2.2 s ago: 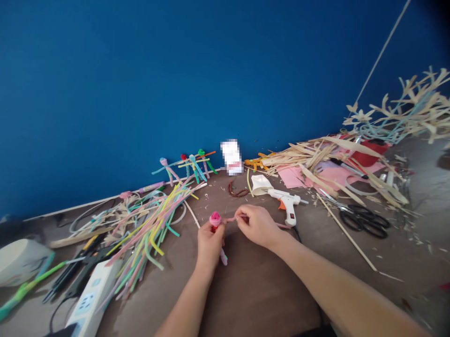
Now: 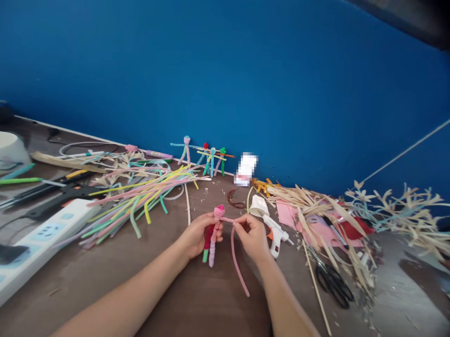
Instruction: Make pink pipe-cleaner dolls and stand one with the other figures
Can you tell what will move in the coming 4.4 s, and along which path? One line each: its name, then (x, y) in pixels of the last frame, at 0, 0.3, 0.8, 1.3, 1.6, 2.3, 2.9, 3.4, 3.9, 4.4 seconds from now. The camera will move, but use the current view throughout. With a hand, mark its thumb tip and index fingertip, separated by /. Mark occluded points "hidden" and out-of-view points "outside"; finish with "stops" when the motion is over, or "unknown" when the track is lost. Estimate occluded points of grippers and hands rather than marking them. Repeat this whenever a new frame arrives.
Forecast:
pink pipe-cleaner doll: (215, 229) (216, 226) (217, 226) (214, 227) (215, 227) (220, 220) (221, 220) (221, 221) stops
right hand: (236, 223)/(235, 227) (233, 225)/(233, 230) (234, 222)/(234, 222) (233, 225)/(230, 217) (236, 226)/(232, 218) (228, 225)/(227, 217) (229, 225)/(227, 220) (231, 228)/(231, 226) stops

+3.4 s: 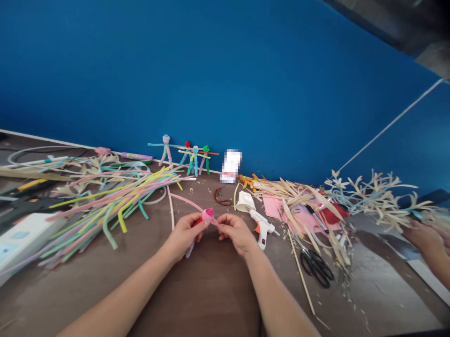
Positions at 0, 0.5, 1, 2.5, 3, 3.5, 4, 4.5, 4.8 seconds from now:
pink pipe-cleaner doll: (205, 221) (204, 222) (203, 223) (201, 227) (201, 226) (204, 228) (203, 231) (203, 226) (205, 220)
left hand: (211, 219)/(211, 224) (211, 219)/(209, 224) (210, 219)/(211, 220) (215, 231)/(214, 225) (216, 229)/(215, 223) (211, 220)/(211, 221) (210, 219)/(210, 226) stops
right hand: (216, 227)/(217, 225) (216, 226)/(218, 224) (216, 226)/(219, 224) (219, 223)/(216, 217) (216, 221)/(219, 222) (221, 221)/(223, 222) (226, 222)/(223, 224) (223, 223)/(222, 221) (219, 224)/(217, 220)

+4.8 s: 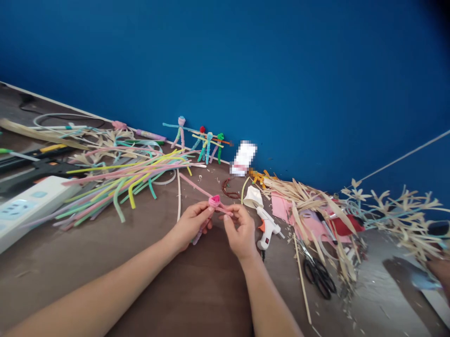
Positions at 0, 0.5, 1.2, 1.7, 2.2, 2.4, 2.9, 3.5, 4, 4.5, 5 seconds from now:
pink pipe-cleaner doll: (212, 210) (211, 211) (206, 210) (207, 212) (208, 213) (208, 214) (207, 217) (204, 216) (204, 214) (210, 217) (211, 221)
left hand: (215, 207)/(219, 209) (218, 210)/(219, 213) (215, 212)/(213, 214) (216, 210)/(214, 212) (218, 213)/(216, 215) (218, 213)/(215, 215) (217, 212)/(216, 216) (221, 222)/(216, 218) (220, 220)/(212, 217) (219, 213)/(216, 209) (219, 212)/(216, 218)
right hand: (226, 216)/(225, 212) (224, 213)/(226, 204) (220, 216)/(218, 222) (220, 216)/(220, 217) (221, 219)/(223, 217) (221, 218)/(223, 217) (226, 218)/(219, 218) (220, 215)/(218, 214) (224, 214)/(220, 217) (225, 215)/(225, 216) (230, 219)/(223, 220)

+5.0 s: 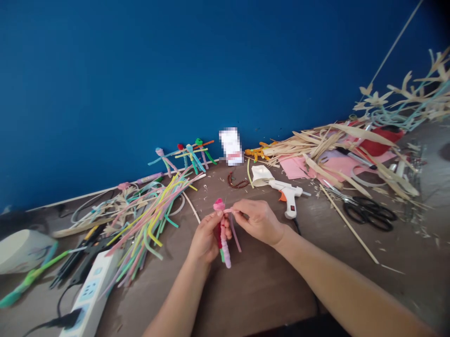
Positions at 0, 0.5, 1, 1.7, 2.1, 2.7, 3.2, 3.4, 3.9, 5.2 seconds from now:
pink pipe-cleaner doll: (222, 224) (217, 215) (224, 212) (223, 217) (223, 224) (221, 218) (225, 214) (224, 216) (219, 217) (220, 214)
left hand: (225, 211)/(227, 217) (221, 213)/(225, 209) (227, 214)/(229, 209) (225, 211)/(227, 211) (227, 211)/(231, 215) (235, 222)/(230, 214) (230, 215)/(232, 214) (224, 210)/(228, 217) (225, 213)/(229, 217) (225, 213)/(221, 201)
right hand: (238, 212)/(233, 217) (235, 210)/(230, 210) (230, 211)/(226, 204) (231, 212)/(233, 211) (240, 210)/(232, 215) (234, 214)/(230, 211) (237, 212)/(238, 214) (237, 211)/(237, 213) (233, 215)/(230, 219) (230, 215)/(232, 214)

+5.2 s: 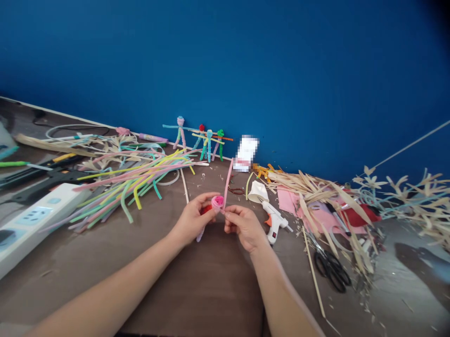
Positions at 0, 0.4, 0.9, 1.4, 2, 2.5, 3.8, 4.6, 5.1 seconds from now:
pink pipe-cleaner doll: (214, 207) (212, 216) (211, 215) (212, 212) (216, 209) (221, 209) (212, 218) (214, 212) (219, 211)
left hand: (221, 209)/(220, 196) (221, 209)/(221, 214) (224, 216)/(221, 218) (223, 215)/(220, 212) (225, 215)/(223, 215) (221, 211)/(225, 215) (219, 207)/(220, 211) (222, 215)/(222, 211) unknown
right hand: (224, 213)/(224, 213) (225, 214)/(226, 212) (231, 215)/(221, 215) (226, 215)/(223, 209) (229, 204)/(224, 223) (228, 210)/(220, 219) (229, 214)/(220, 212) (227, 207)/(226, 212) (228, 209)/(225, 220)

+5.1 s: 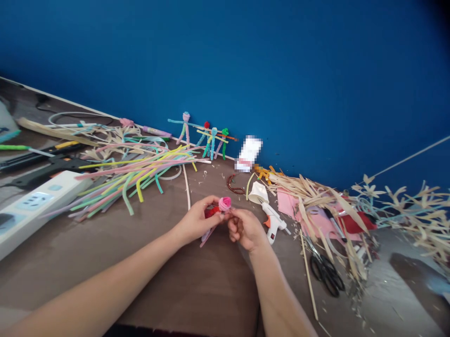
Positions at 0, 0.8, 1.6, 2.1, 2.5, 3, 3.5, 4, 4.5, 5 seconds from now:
pink pipe-cleaner doll: (220, 210) (216, 214) (214, 211) (213, 211) (212, 210) (211, 212) (217, 217) (215, 215) (212, 210) (212, 217)
right hand: (229, 208)/(225, 218) (226, 208)/(225, 208) (225, 211)/(225, 204) (214, 217)/(217, 217) (221, 213)/(216, 211) (223, 212)/(219, 211) (229, 210)/(230, 213) (222, 212)/(217, 210) (222, 213)/(215, 210) (226, 209)/(223, 212)

